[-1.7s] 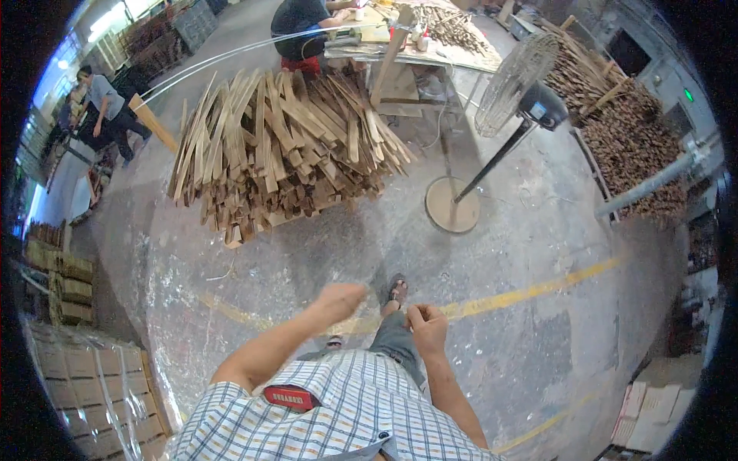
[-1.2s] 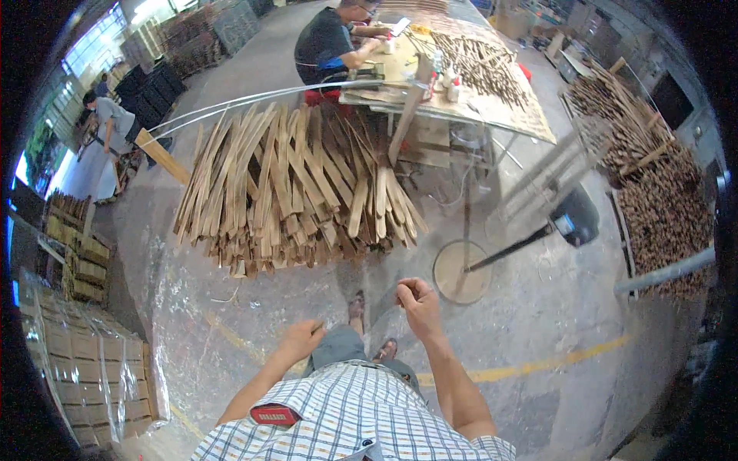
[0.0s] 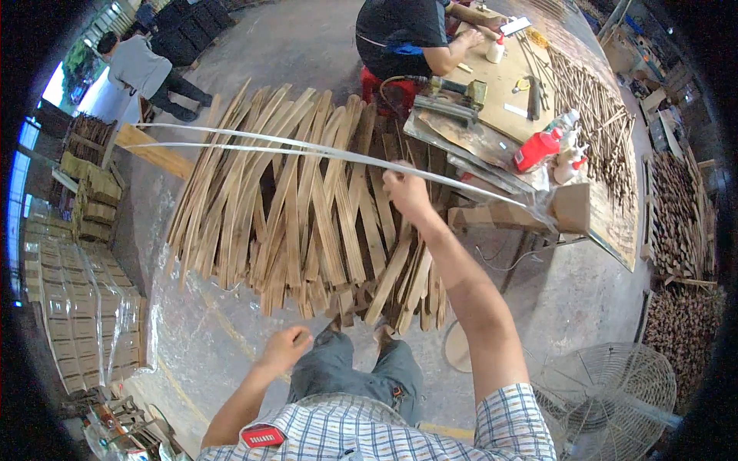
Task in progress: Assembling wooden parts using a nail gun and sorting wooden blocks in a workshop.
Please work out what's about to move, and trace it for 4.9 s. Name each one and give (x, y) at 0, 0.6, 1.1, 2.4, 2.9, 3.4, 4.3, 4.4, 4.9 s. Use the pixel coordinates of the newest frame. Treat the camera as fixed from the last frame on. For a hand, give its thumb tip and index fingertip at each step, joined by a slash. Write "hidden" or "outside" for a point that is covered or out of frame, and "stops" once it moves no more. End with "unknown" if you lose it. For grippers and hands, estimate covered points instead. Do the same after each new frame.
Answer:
yellow pneumatic nail gun: (458, 95) (458, 95) (452, 96) (286, 227) (294, 241) (263, 257) (292, 336) (286, 349) (255, 392)
air hose with dark coupler: (390, 85) (390, 85) (377, 89) (316, 267) (325, 296) (431, 183) hidden hidden hidden
left hand: (310, 338)/(305, 332) (268, 351)/(267, 351) (258, 345)/(261, 346) (291, 236)/(298, 240) (299, 250)/(305, 254) (267, 269)/(269, 270) (259, 366)/(253, 356) (259, 372)/(256, 362) (248, 431)/(240, 417)
right hand: (386, 173)/(388, 168) (410, 72)/(416, 82) (422, 77)/(415, 81) (307, 265)/(316, 258) (317, 300)/(324, 290) (448, 130)/(464, 123) (295, 344)/(295, 345) (294, 351)/(293, 353) (261, 391)/(265, 393)

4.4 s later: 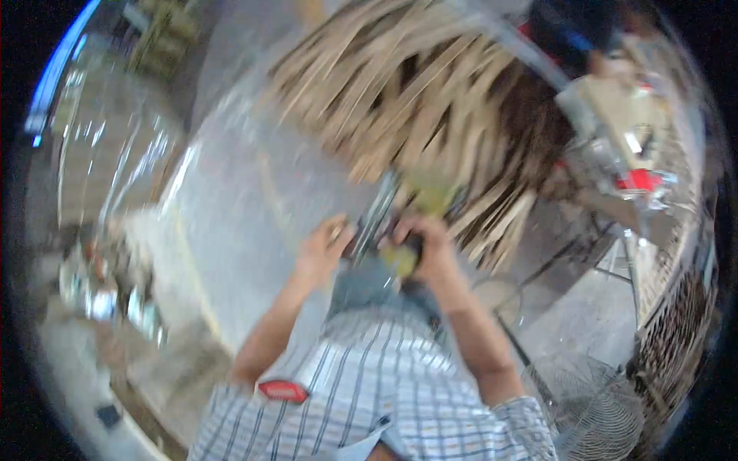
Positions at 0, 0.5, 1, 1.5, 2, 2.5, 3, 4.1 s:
yellow pneumatic nail gun: (406, 217) (352, 248) (308, 255) (209, 251) (170, 225) (127, 275) (117, 314) hidden
short wooden strip: hidden (281, 303) (274, 306) (221, 305) (163, 314) hidden hidden hidden
left hand: (353, 232)/(347, 222) (302, 299)/(295, 280) (283, 301)/(276, 294) (218, 302)/(222, 299) (161, 316)/(170, 312) (150, 336)/(153, 332) (117, 315)/(121, 312) (117, 302)/(119, 302)
right hand: (407, 223)/(404, 225) (354, 252)/(353, 258) (315, 256)/(324, 263) (214, 241)/(218, 239) (179, 228)/(180, 227) (132, 272)/(133, 268) (115, 312)/(116, 310) (107, 246)/(108, 245)

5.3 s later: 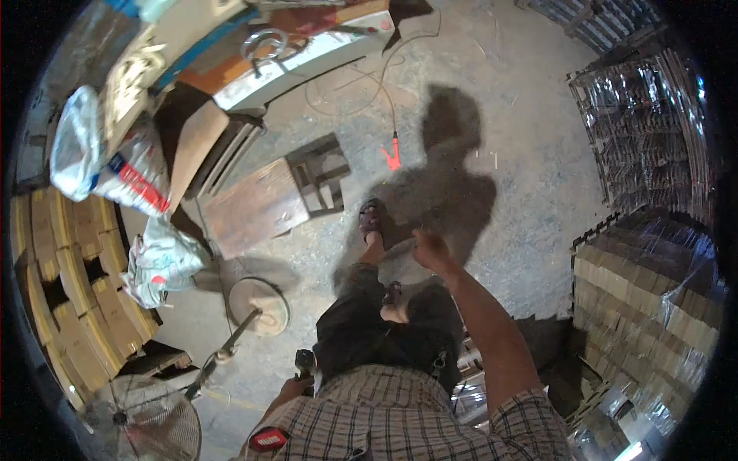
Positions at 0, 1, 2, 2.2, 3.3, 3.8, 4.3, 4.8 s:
yellow pneumatic nail gun: (304, 364) (323, 355) (480, 24) (472, 6) outside outside outside outside
red air blow gun: (393, 156) (392, 182) (501, 42) (505, 14) outside outside outside outside
air hose with orange coupler: (389, 104) (452, 140) (555, 22) outside outside hidden hidden hidden
left hand: (314, 379)/(310, 382) (328, 359)/(329, 367) (505, 49)/(475, 37) (497, 31)/(466, 21) outside outside outside outside
right hand: (437, 235)/(430, 228) (395, 192)/(398, 189) (523, 45)/(522, 51) outside/(521, 15) outside outside outside outside

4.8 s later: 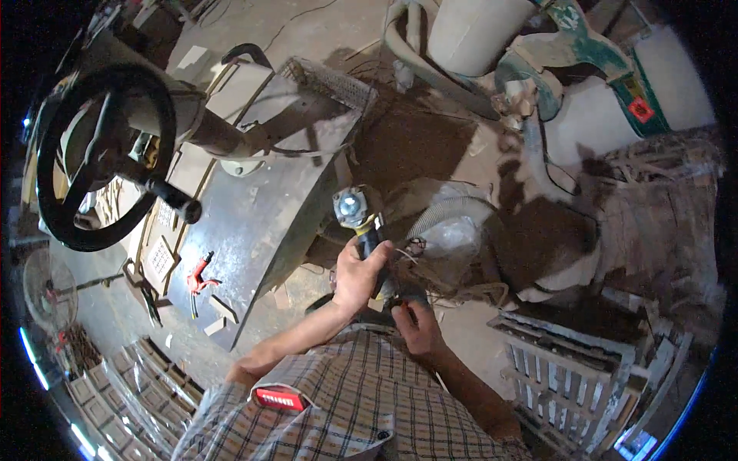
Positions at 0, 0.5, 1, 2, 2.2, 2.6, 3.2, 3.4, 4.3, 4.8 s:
yellow pneumatic nail gun: (363, 228) (456, 163) (424, 68) (347, 20) (339, 17) (260, 12) (193, 60) (189, 79) (191, 70) (195, 68)
short wooden strip: hidden hidden hidden (363, 22) (359, 40) (349, 81) (307, 72) (271, 68) (210, 90) (216, 81)
air hose with orange coupler: hidden hidden hidden (441, 30) (421, 4) outside outside (271, 8) (257, 18) (250, 24)
left hand: (387, 243)/(382, 245) (481, 171)/(471, 179) (441, 61)/(441, 71) (367, 11)/(360, 23) (345, 51)/(345, 64) (310, 87)/(318, 85) (286, 85)/(283, 90) (251, 82)/(250, 95) (193, 92)/(198, 101) (201, 97)/(201, 111)
right hand: (394, 309)/(395, 305) (485, 243)/(476, 248) (472, 114)/(474, 122) (384, 21)/(375, 20) (372, 7)/(366, 9) outside (216, 42)/(208, 36) (211, 56)/(200, 53) (207, 58)/(193, 59) (226, 67)/(217, 71)

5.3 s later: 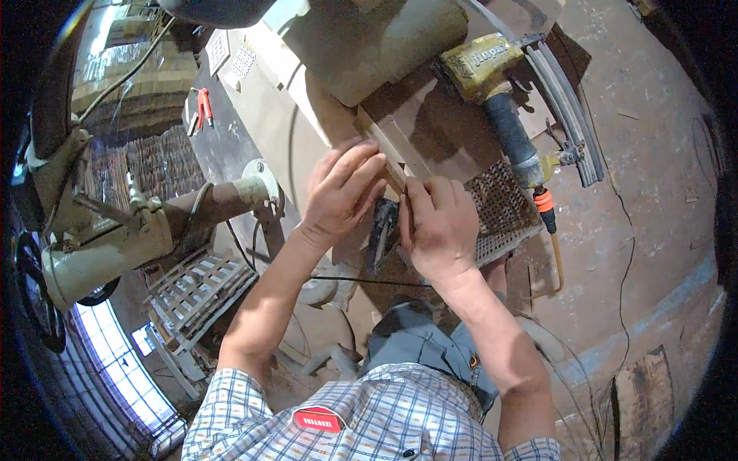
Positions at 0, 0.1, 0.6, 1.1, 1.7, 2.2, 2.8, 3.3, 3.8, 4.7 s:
short wooden strip: (393, 175) (392, 175) (395, 178) (394, 181) (395, 182) (398, 184) stops
left hand: (380, 181)/(382, 155) (380, 180)/(383, 155) (381, 179)/(387, 157) (376, 188)/(388, 164) (377, 185)/(391, 163) stops
right hand: (410, 202)/(412, 184) (410, 202)/(411, 183) (409, 203)/(410, 185) (408, 204)/(408, 185) (408, 203)/(408, 181) (411, 203)/(414, 185) (437, 227)/(439, 219) (435, 223)/(437, 217) (437, 228)/(442, 227) (415, 205)/(416, 188)

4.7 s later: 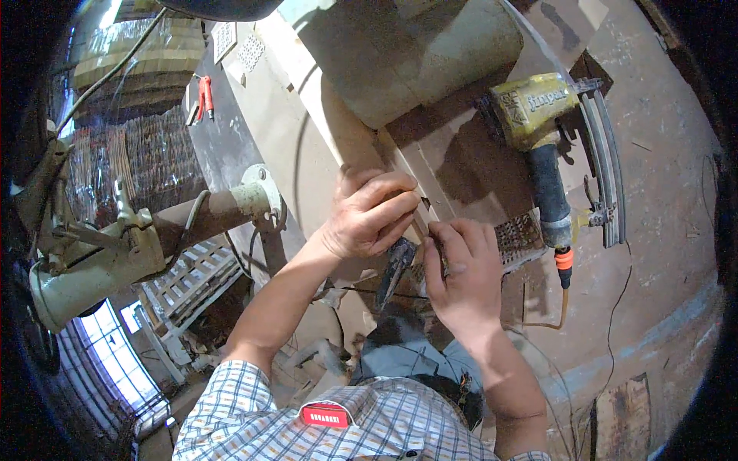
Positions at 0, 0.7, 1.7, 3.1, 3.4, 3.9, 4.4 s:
left hand: (406, 215)/(416, 199) (402, 221)/(413, 205) (408, 221)/(414, 201) (410, 210)/(420, 189) (402, 215)/(419, 195) (394, 212)/(412, 195) (388, 210)/(410, 195)

